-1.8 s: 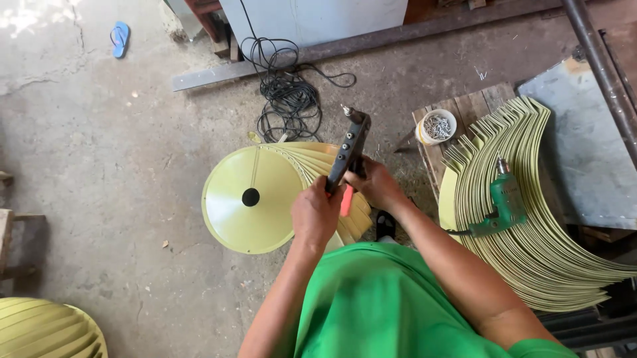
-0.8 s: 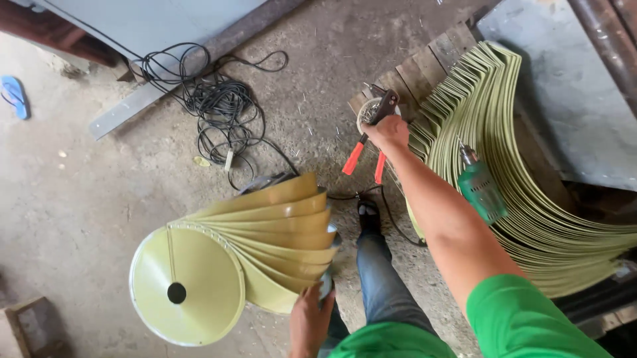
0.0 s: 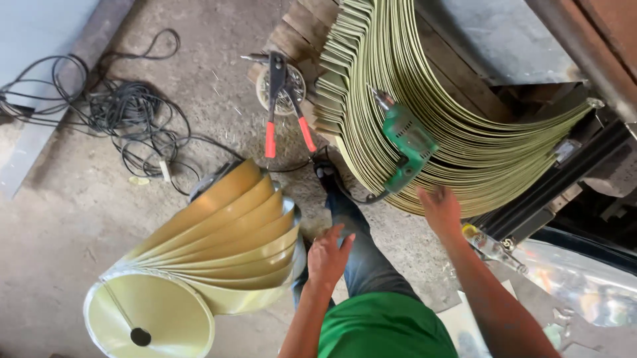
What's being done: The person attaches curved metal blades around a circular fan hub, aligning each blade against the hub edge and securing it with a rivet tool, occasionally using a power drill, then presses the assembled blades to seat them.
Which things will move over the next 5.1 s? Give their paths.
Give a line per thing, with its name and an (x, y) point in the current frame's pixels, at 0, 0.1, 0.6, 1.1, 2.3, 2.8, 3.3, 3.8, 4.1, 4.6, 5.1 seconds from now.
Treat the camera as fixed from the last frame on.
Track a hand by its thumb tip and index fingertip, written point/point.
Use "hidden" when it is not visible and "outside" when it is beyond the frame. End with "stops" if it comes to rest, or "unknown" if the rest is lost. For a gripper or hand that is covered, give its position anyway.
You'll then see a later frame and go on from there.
green power drill: (408, 139) (407, 140) (423, 136) (425, 204) (398, 201) (404, 188) (395, 207) (406, 219) (388, 230) (388, 231) (385, 233)
stack of curved yellow metal blades: (423, 129) (423, 129) (423, 129) (423, 129) (419, 112) (409, 140) (412, 129) (450, 110) stops
left hand: (352, 236)/(341, 226) (358, 239)/(347, 228) (354, 235)/(345, 226) (368, 175)/(345, 177) (367, 179)/(369, 174) (375, 177)/(373, 173) (376, 187)/(371, 180) (382, 190)/(384, 181) (358, 203)/(360, 195) (357, 208)/(356, 200) (355, 210)/(354, 201)
right hand: (418, 189)/(435, 184) (404, 168)/(414, 168) (421, 155)/(423, 155) (433, 232)/(425, 231) (494, 177)/(457, 179) (483, 179)/(462, 177) (484, 184)/(465, 182) (434, 190)/(421, 190) (463, 155)/(457, 155) (453, 163)/(440, 162) (457, 155)/(448, 161)

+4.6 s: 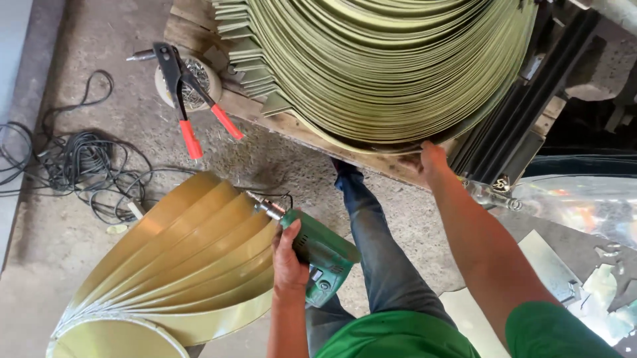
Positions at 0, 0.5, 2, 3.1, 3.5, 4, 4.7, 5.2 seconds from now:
green power drill: (320, 249) (315, 252) (360, 129) stops
single curved yellow metal blade: (388, 149) (375, 146) (360, 229) (247, 303) (239, 283) (252, 278) (246, 289) (230, 295)
round yellow fan hub with attached blades: (164, 298) (164, 298) (164, 298) (164, 298) (162, 286) (137, 309) (177, 284) (176, 289)
left hand: (294, 223)/(297, 212) (290, 227)/(293, 214) (293, 220)/(298, 212) (300, 330)/(307, 313) (194, 333)/(215, 302) (180, 268)/(148, 281) (199, 336)/(214, 306) (192, 331)/(205, 308)
right hand: (423, 138)/(411, 140) (419, 129)/(415, 138) (414, 212)/(394, 201) (234, 305)/(242, 285) (240, 282)/(241, 269) (258, 273)/(263, 266) (254, 287)/(243, 258) (237, 288)/(223, 262)

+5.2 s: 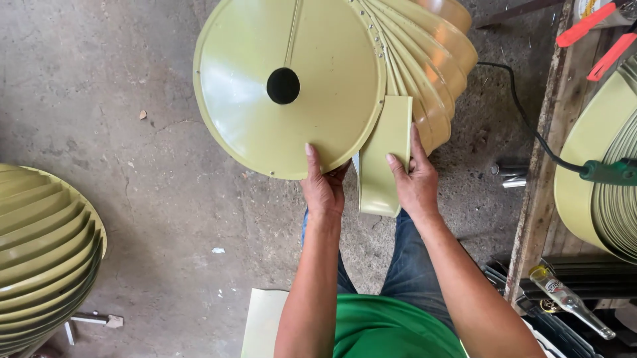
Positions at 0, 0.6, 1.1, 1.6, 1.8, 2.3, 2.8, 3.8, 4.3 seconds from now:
round yellow fan hub with attached blades: (317, 85) (318, 83) (321, 85) (321, 84) (321, 84) (337, 71) (335, 79) hidden (326, 69)
left hand: (306, 146)/(311, 135) (308, 150)/(317, 138) (314, 150)/(319, 141) (317, 151)/(321, 143) (316, 151)/(325, 143) (328, 135)/(320, 142) outside unknown
right hand: (389, 157)/(417, 122) (381, 142)/(405, 105) (377, 136)/(402, 97) (384, 136)/(399, 98) (383, 135)/(399, 97) (387, 138)/(404, 99) (389, 138)/(404, 99) (389, 135)/(405, 97) (391, 119)/(409, 78)

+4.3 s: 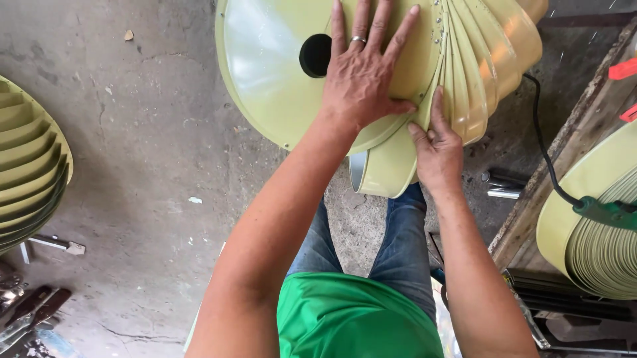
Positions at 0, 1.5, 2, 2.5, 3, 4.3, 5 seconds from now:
green power drill: (611, 215) (611, 215) (611, 215) outside outside (459, 117) (410, 93)
round yellow fan hub with attached blades: (358, 55) (357, 62) (337, 72) stops
left hand: (407, 112)/(412, 2) (411, 121)/(410, 10) (410, 118)/(407, 11) (391, 112)/(380, 10) (382, 118)/(367, 6) (386, 123)/(360, 8) (384, 119)/(358, 7)
right hand: (411, 125)/(441, 87) (428, 161)/(459, 135) (434, 176)/(440, 168) (613, 217)/(581, 213) (621, 248)/(602, 240) (469, 168)/(515, 113) (433, 150)/(474, 93)

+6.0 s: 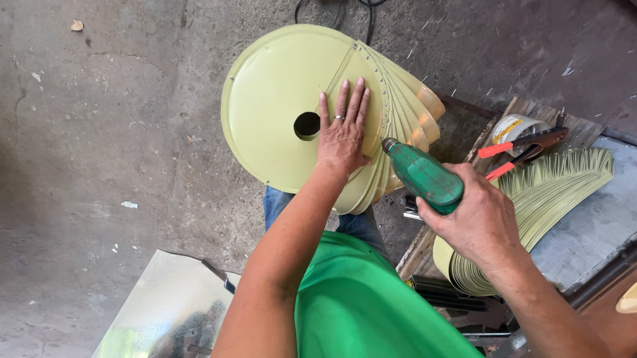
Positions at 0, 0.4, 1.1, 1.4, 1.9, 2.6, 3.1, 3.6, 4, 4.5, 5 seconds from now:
green power drill: (423, 175) (422, 175) (421, 173) (423, 172) (424, 172) (421, 172) (429, 171) (522, 253) (523, 245) (505, 229) (520, 235)
left hand: (367, 168)/(365, 89) (367, 168)/(365, 88) (367, 168)/(365, 88) (368, 168)/(364, 86) (369, 167)/(364, 86) (368, 165)/(363, 85) (372, 167)/(369, 84) (367, 172)/(364, 91) (362, 185)/(346, 103) (354, 179)/(342, 95) (355, 188)/(339, 101)
right hand: (421, 202)/(445, 170) (418, 201)/(443, 169) (418, 201)/(442, 167) (417, 202)/(441, 168) (418, 200)/(442, 168) (415, 198)/(440, 165) (422, 200)/(445, 166) (527, 268)/(528, 252) (534, 258)/(515, 240) (507, 246)/(499, 252) (509, 136)/(512, 154)

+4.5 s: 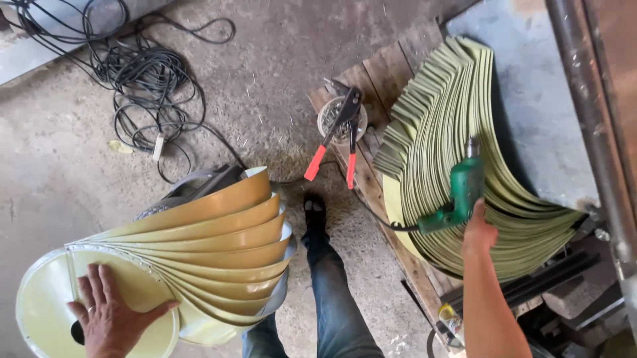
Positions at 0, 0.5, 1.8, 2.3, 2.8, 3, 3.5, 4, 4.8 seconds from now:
hand rivet tool with red grips: (340, 129) (343, 138) (150, 323) (158, 312) (193, 297) (192, 290) (202, 287) (182, 306) (186, 295)
green power drill: (464, 189) (453, 198) stops
left hand: (174, 306)/(94, 266) (179, 314)/(98, 270) (171, 298)/(94, 253) (146, 294)/(108, 249) (151, 293)/(110, 247) (152, 293)/(110, 247) (151, 295)/(112, 247) (153, 295)/(111, 249) (160, 286)/(119, 242)
right hand: (480, 205)/(483, 215) (338, 130)/(368, 135) (196, 285)/(156, 267) (199, 285)/(167, 254) (208, 282)/(233, 268) (215, 279)/(238, 261) (217, 275)/(242, 265) (210, 289)/(228, 277) (203, 284)/(223, 266)

